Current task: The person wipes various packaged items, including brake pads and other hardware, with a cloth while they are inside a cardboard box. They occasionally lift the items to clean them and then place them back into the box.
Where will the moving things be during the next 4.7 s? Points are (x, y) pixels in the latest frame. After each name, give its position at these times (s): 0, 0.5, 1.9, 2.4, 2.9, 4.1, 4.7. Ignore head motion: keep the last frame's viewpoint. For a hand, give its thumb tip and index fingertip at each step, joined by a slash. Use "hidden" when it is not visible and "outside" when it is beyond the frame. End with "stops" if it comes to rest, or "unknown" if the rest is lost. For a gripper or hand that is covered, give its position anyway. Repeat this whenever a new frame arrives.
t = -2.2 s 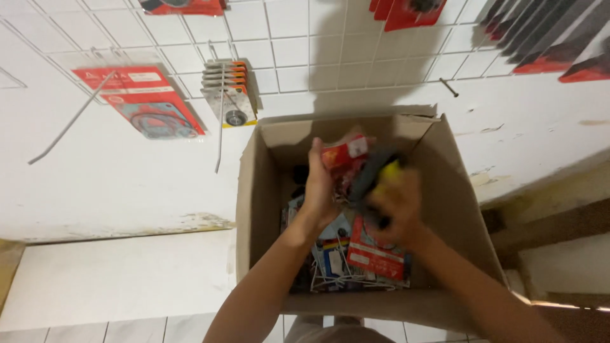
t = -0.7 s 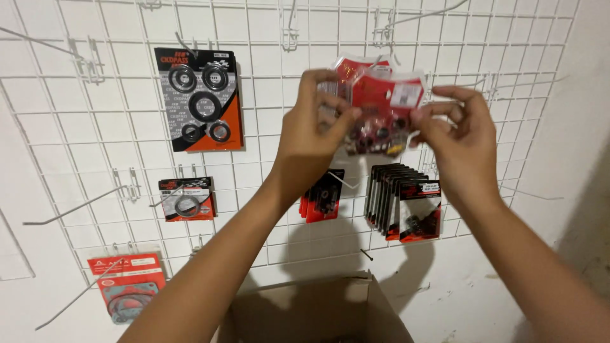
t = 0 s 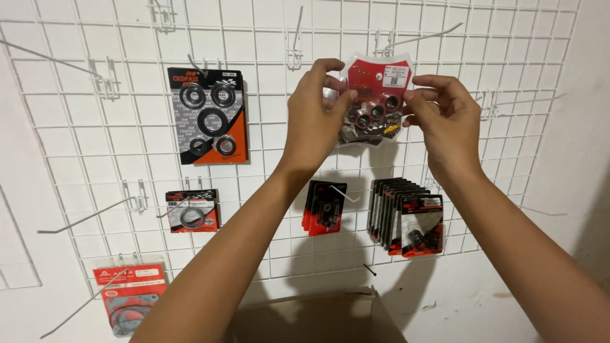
clear and red blister packs of small parts: (372, 102) (369, 114) hidden hidden hidden hidden hidden
dark grey and yellow cloth: hidden hidden outside outside outside outside (314, 315)
red ASTA gasket kit packet: outside outside outside outside outside (303, 335) (301, 339)
left hand: (351, 96)/(344, 64) (350, 113)/(343, 85) outside outside outside (280, 335)/(317, 334) (286, 318)/(320, 321)
right hand: (410, 95)/(416, 80) (402, 115)/(405, 99) outside outside outside outside (306, 329)/(303, 301)

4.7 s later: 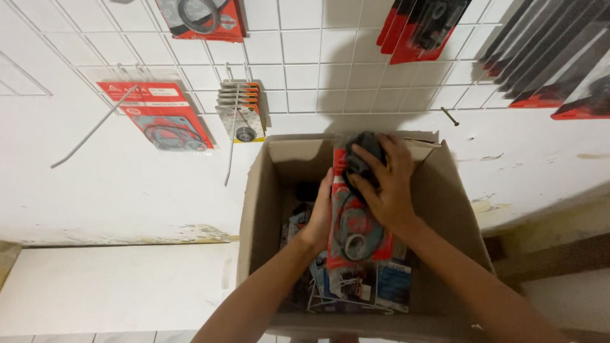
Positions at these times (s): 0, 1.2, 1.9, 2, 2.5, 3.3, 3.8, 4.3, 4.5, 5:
dark grey and yellow cloth: (365, 164) (362, 155) (379, 146) (346, 175) (338, 200) (331, 217) (367, 183) (349, 210) (371, 184) (366, 197)
red ASTA gasket kit packet: (359, 205) (360, 194) (363, 196) (367, 194) (347, 184) (345, 187) (331, 171) (338, 171) (335, 177) (343, 178)
left hand: (330, 161)/(367, 168) (329, 153)/(368, 153) (327, 162)/(362, 171) (328, 159)/(365, 168) (295, 144)/(327, 150) (303, 154)/(334, 161) (281, 154)/(319, 145) (281, 158)/(313, 151) (286, 159)/(323, 152) (293, 156)/(337, 150)
right hand: (352, 177)/(353, 147) (354, 162)/(353, 137) (368, 156)/(371, 131) (329, 192)/(329, 163) (334, 232)/(323, 200) (337, 253)/(316, 227) (360, 196)/(360, 176) (339, 247)/(331, 213) (359, 193)/(364, 175) (354, 213)/(356, 188)

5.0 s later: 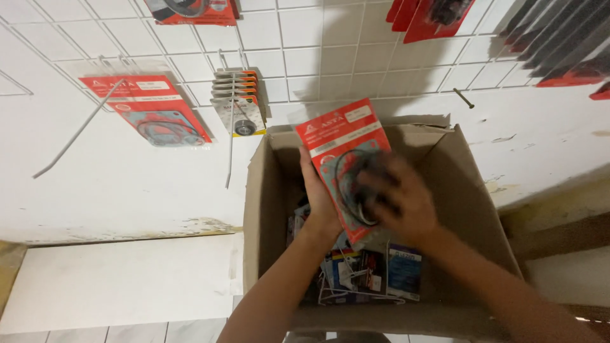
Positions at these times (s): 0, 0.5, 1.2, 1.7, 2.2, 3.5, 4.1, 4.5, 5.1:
dark grey and yellow cloth: (375, 186) (355, 202) (402, 162) (371, 199) (392, 167) (391, 173) (410, 153) (412, 140) (356, 190)
red ASTA gasket kit packet: (350, 168) (370, 180) (384, 196) (386, 190) (375, 177) (403, 205) (387, 196) (381, 190) (351, 162)
left hand: (297, 146)/(342, 138) (338, 144)/(376, 153) (357, 164)/(388, 175) (344, 161)/(377, 178) (353, 144)/(359, 143) (372, 161)/(399, 162) (359, 157)/(387, 163) (349, 154)/(379, 159) (307, 142)/(342, 141)
right hand: (362, 203)/(364, 177) (347, 240)/(332, 212) (384, 179)/(388, 148) (355, 223)/(352, 189) (382, 181)/(386, 151) (373, 192)/(387, 155) (390, 169)/(395, 141) (398, 152)/(407, 120) (363, 207)/(340, 194)

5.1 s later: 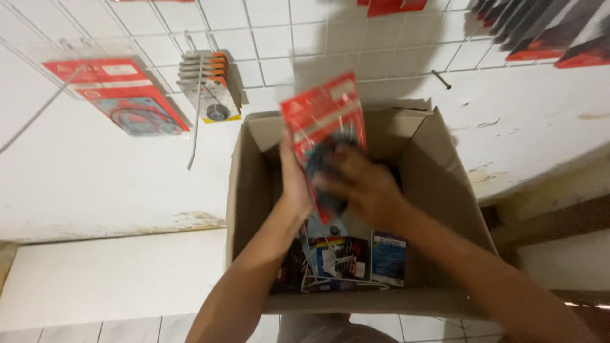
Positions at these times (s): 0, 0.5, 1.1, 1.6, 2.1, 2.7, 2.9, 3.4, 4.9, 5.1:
dark grey and yellow cloth: (332, 172) (352, 131) (329, 207) (350, 167) (372, 127) (353, 138) (354, 150) (327, 196) (341, 163) (331, 180)
red ASTA gasket kit packet: (328, 145) (329, 149) (335, 158) (345, 163) (347, 170) (358, 173) (353, 165) (333, 159) (349, 169) (349, 165)
left hand: (280, 124)/(320, 125) (288, 133)/(317, 154) (279, 130)/(317, 127) (289, 126)/(329, 128) (301, 124)/(340, 145) (317, 135)/(352, 141) (303, 126)/(345, 130) (280, 125)/(306, 127) (309, 121)/(355, 146) (303, 128)/(341, 132)
right hand: (340, 190)/(316, 177) (339, 151)/(336, 116) (327, 240)/(311, 234) (362, 203)/(332, 168) (354, 144)/(355, 113) (349, 164)/(333, 133) (345, 171)/(335, 134) (325, 242)/(303, 209) (324, 184)/(317, 160) (329, 203)/(325, 176)

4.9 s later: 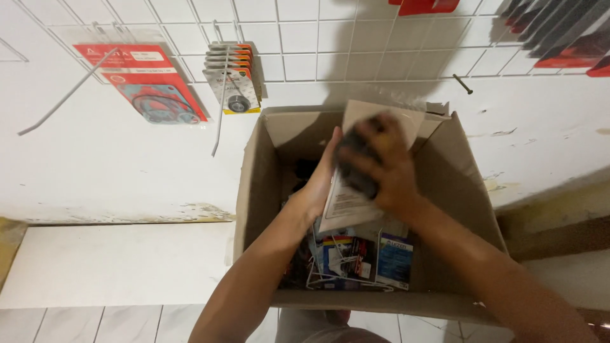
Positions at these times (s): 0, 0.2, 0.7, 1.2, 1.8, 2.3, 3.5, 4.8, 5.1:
dark grey and yellow cloth: (361, 157) (349, 174) (339, 206) (343, 196) (390, 118) (358, 156) (380, 121) (381, 121) (347, 166)
red ASTA gasket kit packet: (368, 164) (367, 160) (360, 157) (358, 153) (360, 157) (369, 160) (371, 163) (366, 165) (362, 155)
left hand: (330, 112)/(375, 140) (325, 119)/(360, 126) (320, 118)/(367, 146) (312, 120)/(355, 126) (315, 122)/(345, 125) (334, 124)/(356, 125) (329, 119)/(361, 137) (328, 124)/(355, 140) (319, 112)/(357, 133)
right hand: (342, 177)/(337, 153) (345, 197)/(343, 170) (340, 229)/(320, 215) (342, 202)/(322, 203) (361, 145)/(363, 107) (341, 175)/(339, 145) (357, 145)/(361, 106) (356, 142)/(356, 102) (334, 187)/(327, 149)

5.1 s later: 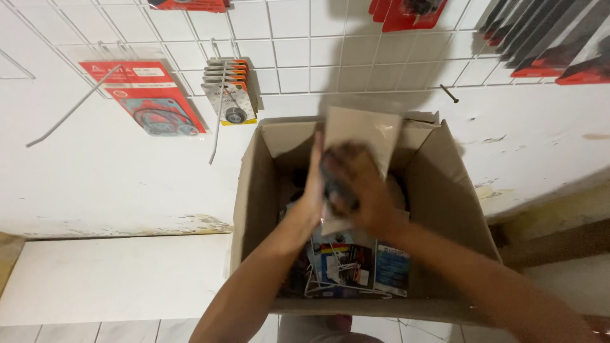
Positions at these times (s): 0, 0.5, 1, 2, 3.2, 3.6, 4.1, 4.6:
dark grey and yellow cloth: (342, 177) (358, 167) (389, 136) (349, 168) (381, 142) (391, 137) (360, 176) (375, 257)
red ASTA gasket kit packet: (357, 167) (367, 174) (360, 175) (334, 159) (368, 163) (366, 165) (335, 140) (330, 139)
left hand: (315, 126)/(352, 146) (324, 137)/(367, 145) (319, 137)/(358, 152) (306, 133)/(330, 140) (334, 133)/(375, 142) (330, 134)/(376, 145) (287, 124)/(335, 128) (293, 120)/(325, 125)
right hand: (331, 198)/(323, 162) (342, 186)/(339, 153) (374, 150)/(371, 120) (335, 185)/(339, 143) (367, 163)/(378, 130) (371, 162)/(381, 115) (348, 203)/(348, 152) (362, 221)/(368, 210)

